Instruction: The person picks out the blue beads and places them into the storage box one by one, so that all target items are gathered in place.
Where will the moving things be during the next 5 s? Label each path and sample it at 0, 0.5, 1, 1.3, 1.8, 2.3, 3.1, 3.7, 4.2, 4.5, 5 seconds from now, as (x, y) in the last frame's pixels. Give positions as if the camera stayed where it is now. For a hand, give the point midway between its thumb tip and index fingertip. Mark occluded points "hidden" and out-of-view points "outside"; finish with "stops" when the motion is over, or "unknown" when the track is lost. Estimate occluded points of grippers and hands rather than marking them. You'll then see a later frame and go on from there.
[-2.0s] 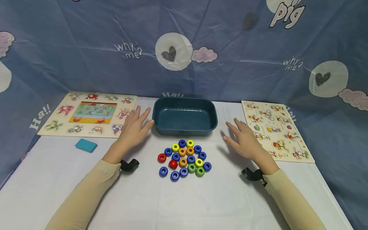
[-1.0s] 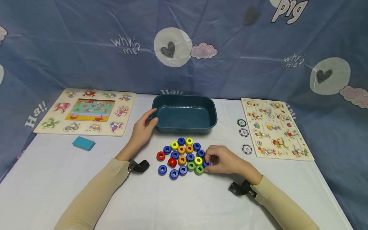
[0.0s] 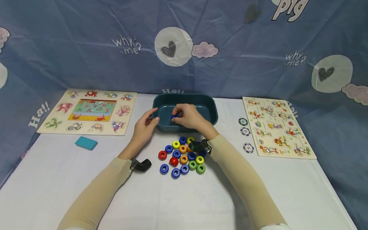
blue bead: (202, 153) (202, 153) (202, 153) (202, 153) (202, 152) (202, 152) (201, 128) (177, 122) stops
right hand: (169, 118) (167, 116) (196, 142) (201, 149) (201, 155) (199, 155) (197, 132) (174, 121) (180, 120) (193, 143) (193, 147)

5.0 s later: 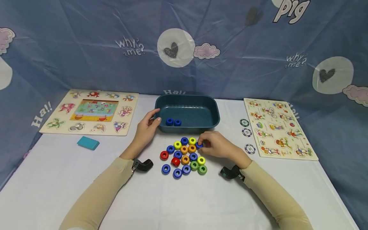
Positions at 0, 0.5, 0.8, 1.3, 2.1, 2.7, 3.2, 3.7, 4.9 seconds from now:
blue bead: (199, 145) (191, 114) (187, 118) (185, 122) stops
blue bead: (171, 149) (171, 149) (171, 149) (171, 149) (171, 149) (171, 149) (170, 146) (197, 115) (190, 121)
right hand: (195, 148) (187, 118) (183, 119) (183, 120) (183, 120) (164, 145) (163, 146) (188, 116) (177, 142)

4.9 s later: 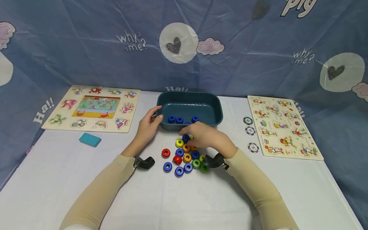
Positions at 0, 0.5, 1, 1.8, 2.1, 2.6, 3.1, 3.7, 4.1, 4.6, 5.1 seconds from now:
blue bead: (186, 138) (185, 140) (184, 138) (198, 119) stops
blue bead: (179, 153) (179, 153) (179, 153) (179, 153) (179, 153) (179, 153) (179, 151) (178, 146) (198, 112) (198, 114) (196, 116)
right hand: (179, 140) (179, 142) (178, 140) (193, 117) (192, 116) (180, 122) (174, 156) (172, 146) (192, 111) stops

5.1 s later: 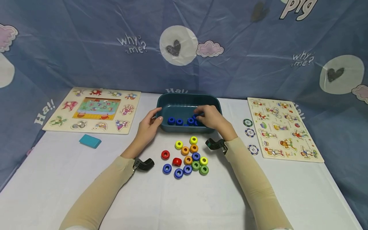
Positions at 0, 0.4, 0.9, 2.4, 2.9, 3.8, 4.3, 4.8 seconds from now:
blue bead: (167, 169) (167, 169) (167, 169) (201, 119) stops
blue bead: (196, 157) (196, 157) (196, 157) (196, 157) (196, 157) (196, 156) (195, 157) (198, 118)
right hand: (191, 115) (171, 134) (162, 173) (196, 116) (190, 115) (189, 158) (189, 159) (193, 119)

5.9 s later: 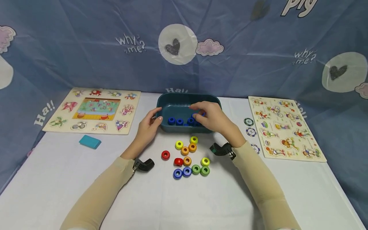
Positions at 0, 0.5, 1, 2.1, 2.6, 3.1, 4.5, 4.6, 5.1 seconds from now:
blue bead: (178, 174) (176, 178) (176, 175) (188, 130) (205, 114) (206, 118) stops
blue bead: (187, 172) (187, 172) (187, 172) (187, 172) (187, 172) (187, 172) (187, 172) (187, 172) (188, 158)
right hand: (187, 114) (175, 180) (175, 171) (183, 133) (201, 116) (204, 119) (202, 114) (200, 113) (187, 158)

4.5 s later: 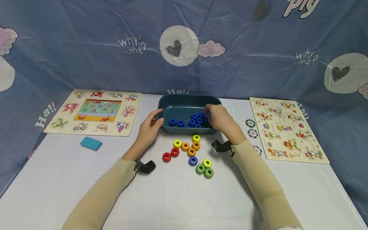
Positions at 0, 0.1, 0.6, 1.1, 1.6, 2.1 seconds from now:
blue bead: (193, 161) (193, 161) (192, 161) (188, 162) (192, 150) (206, 119)
right hand: (204, 115) (201, 114) (189, 159) (186, 165) (187, 149) (198, 121)

